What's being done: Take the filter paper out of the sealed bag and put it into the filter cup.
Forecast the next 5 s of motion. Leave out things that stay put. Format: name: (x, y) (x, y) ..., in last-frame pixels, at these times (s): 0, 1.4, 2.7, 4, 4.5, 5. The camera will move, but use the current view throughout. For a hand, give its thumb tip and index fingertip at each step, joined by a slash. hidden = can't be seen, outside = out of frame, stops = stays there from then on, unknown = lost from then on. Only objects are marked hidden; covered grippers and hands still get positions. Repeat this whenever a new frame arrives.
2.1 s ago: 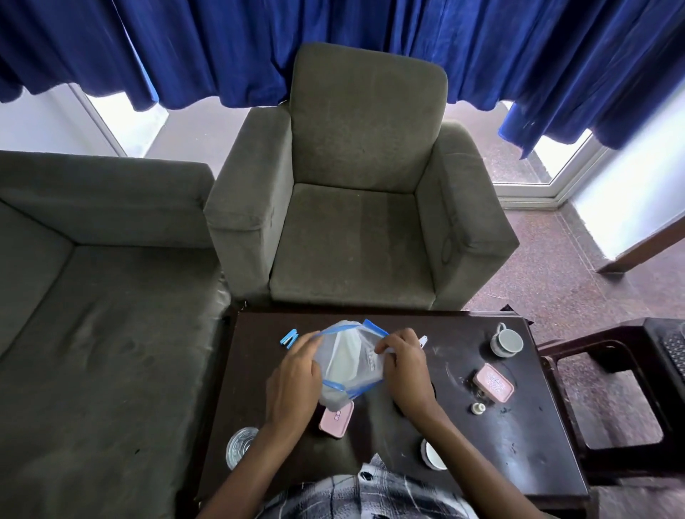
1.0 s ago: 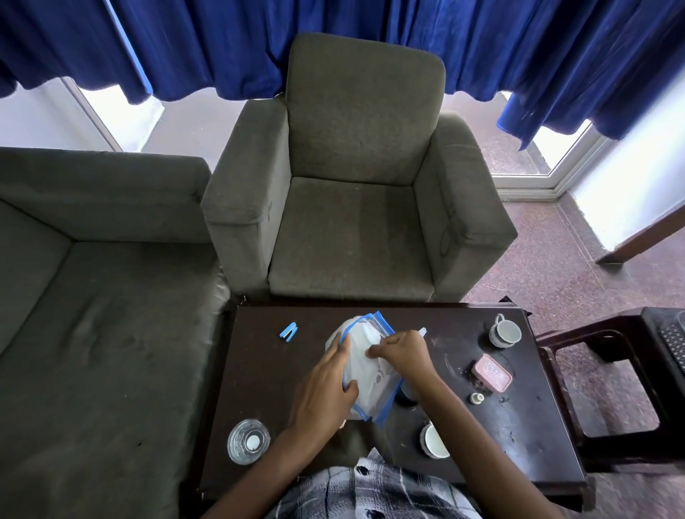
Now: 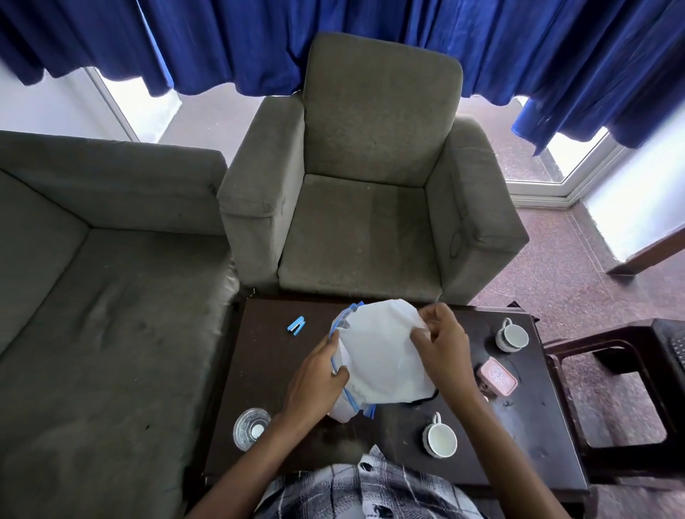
clear zip bag with blue seal: (342, 369) (273, 345) (280, 364) stops
white filter paper: (385, 351) (358, 308) (403, 302) (384, 326) (381, 333) (400, 343)
left hand: (343, 367)/(336, 326) (280, 333)/(275, 318) (377, 322)/(376, 305) (362, 317)/(373, 306) (367, 335)/(372, 312) (359, 332)/(362, 333)
right hand: (417, 330)/(417, 323) (375, 311)/(363, 294) (428, 314)/(428, 288) (421, 325)/(433, 338) (421, 344)/(419, 332) (428, 339)/(434, 314)

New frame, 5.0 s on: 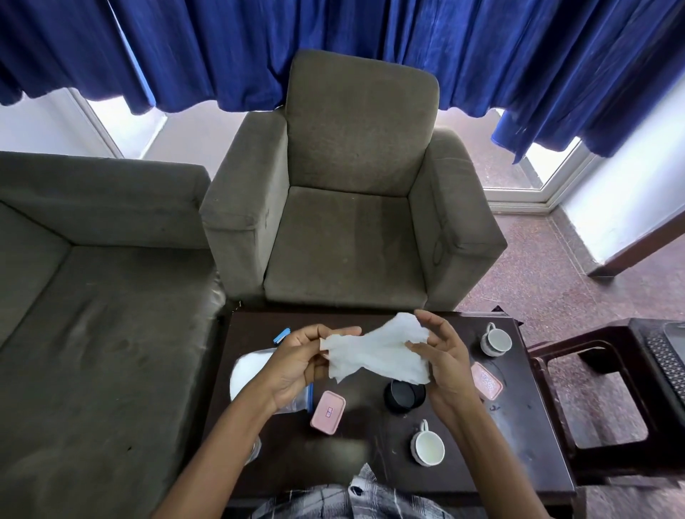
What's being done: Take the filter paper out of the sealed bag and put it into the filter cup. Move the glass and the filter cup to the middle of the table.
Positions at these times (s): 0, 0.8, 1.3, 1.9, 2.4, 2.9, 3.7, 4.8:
white filter paper: (377, 351) (389, 366) (435, 378) (409, 387) (412, 386) (412, 386) (412, 386) (397, 341)
black filter cup: (405, 395) (405, 395) (405, 395) (405, 395) (405, 395) (405, 395) (405, 395) (389, 349)
clear drinking glass: (254, 449) (254, 449) (254, 449) (254, 449) (254, 449) (240, 441) (338, 353) (356, 328)
left hand: (337, 342)/(338, 343) (356, 361)/(364, 344) (366, 353)/(375, 349) (349, 389)/(361, 385) (278, 451)/(288, 441) (254, 461)/(249, 419) (340, 367)/(345, 336) (358, 343)/(341, 311)
right hand: (404, 347)/(409, 321) (417, 375)/(420, 362) (465, 373)/(451, 366) (430, 381)/(420, 367) (397, 416)/(399, 410) (360, 467)/(352, 446) (418, 403)/(426, 402) (404, 355)/(404, 357)

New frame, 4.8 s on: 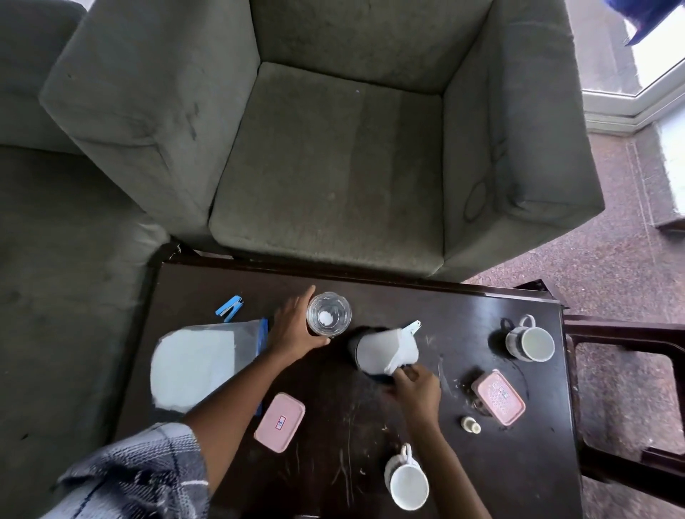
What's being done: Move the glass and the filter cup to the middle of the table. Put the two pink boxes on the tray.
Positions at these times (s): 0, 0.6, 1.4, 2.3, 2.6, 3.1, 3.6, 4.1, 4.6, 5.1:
white filter paper: (385, 351) (384, 314) stops
black filter cup: (372, 353) (376, 320) stops
pink lidded box: (279, 422) (279, 422) (279, 422) (346, 406) (372, 414) (412, 469) outside outside outside outside
pink lidded box: (499, 397) (499, 397) (499, 397) (489, 388) (487, 389) (515, 411) outside outside outside outside
left hand: (329, 339)/(310, 286) (319, 334)/(309, 294) (296, 346)/(293, 325) (331, 398)/(329, 394) (355, 402)/(353, 401) (389, 448)/(388, 437) outside outside outside outside
right hand: (393, 371)/(392, 378) (396, 332)/(392, 332) (394, 347)/(388, 347) (492, 410)/(511, 386) (495, 417)/(514, 382) (506, 450)/(543, 421) outside outside outside outside

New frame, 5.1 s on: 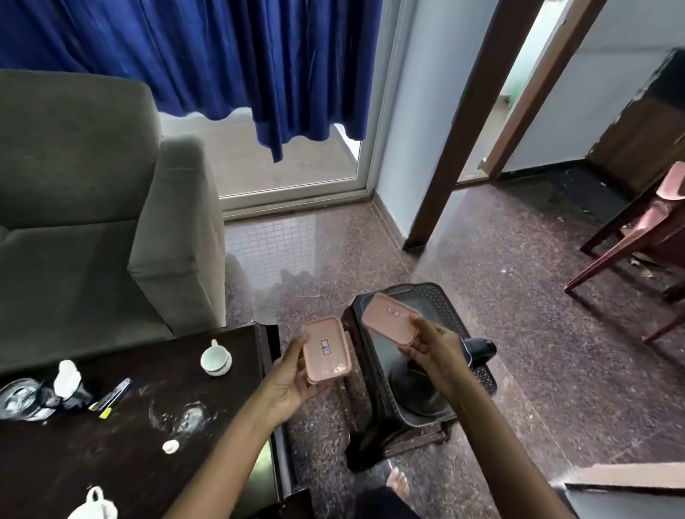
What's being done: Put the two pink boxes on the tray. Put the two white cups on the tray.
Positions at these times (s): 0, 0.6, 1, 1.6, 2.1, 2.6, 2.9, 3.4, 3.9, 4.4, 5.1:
pink lidded box: (325, 349) (343, 309) (351, 299) (372, 303) (398, 317) (392, 330) (386, 334) stops
white cup: (93, 509) (93, 509) (93, 509) (93, 509) (93, 509) (93, 509) (93, 509) (93, 509) (93, 509) (93, 509) outside
left hand: (317, 332)/(321, 341) (350, 311)/(343, 303) (354, 302)/(344, 294) (371, 304)/(357, 298) (375, 301)/(369, 301) (366, 325)/(365, 325) (364, 330)/(362, 329) (304, 356)/(305, 350) (104, 503)/(105, 492) outside outside
right hand: (410, 319)/(410, 323) (402, 304)/(401, 303) (387, 309)/(385, 311) (400, 298)/(400, 298) (414, 319)/(415, 315) (411, 334)/(411, 331) (408, 330)/(411, 327) (344, 315)/(344, 318) (176, 438)/(168, 450) outside/(108, 518) (96, 507)/(110, 502)

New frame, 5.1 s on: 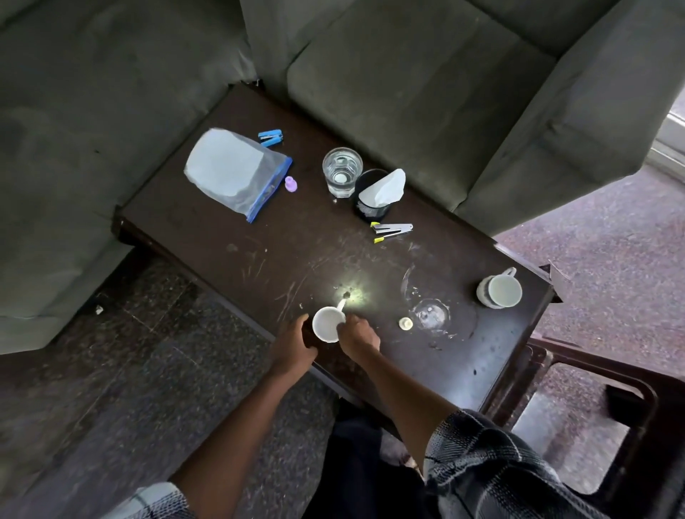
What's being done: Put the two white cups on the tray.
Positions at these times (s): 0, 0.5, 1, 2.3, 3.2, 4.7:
white cup: (329, 324) (376, 319) (412, 299) outside outside outside
white cup: (500, 290) (500, 290) (494, 288) outside outside outside
left hand: (312, 350)/(305, 314) (390, 347)/(374, 302) (430, 325)/(414, 280) outside outside outside
right hand: (345, 325)/(346, 323) (401, 305)/(400, 320) (488, 303)/(497, 272) outside outside outside

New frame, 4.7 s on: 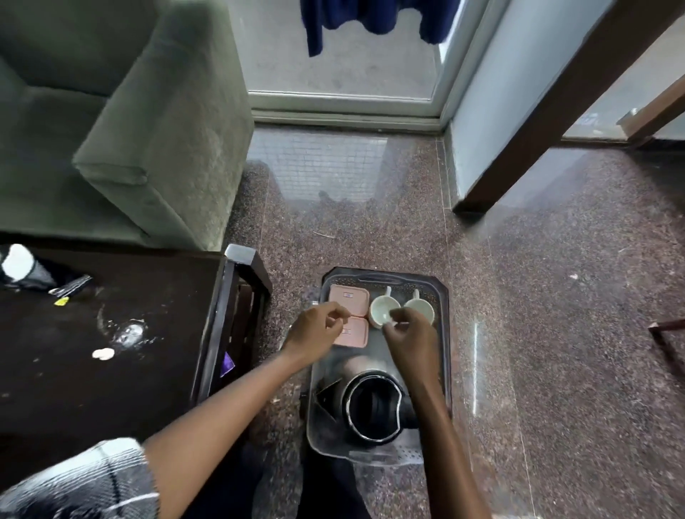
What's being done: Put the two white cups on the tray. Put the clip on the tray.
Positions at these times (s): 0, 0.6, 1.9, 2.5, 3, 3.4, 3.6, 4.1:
left hand: (339, 321)/(349, 316) (71, 402)/(69, 400) outside outside outside outside outside outside
right hand: (384, 322)/(388, 312) (108, 404)/(84, 411) outside outside outside outside outside (46, 305)/(50, 278)

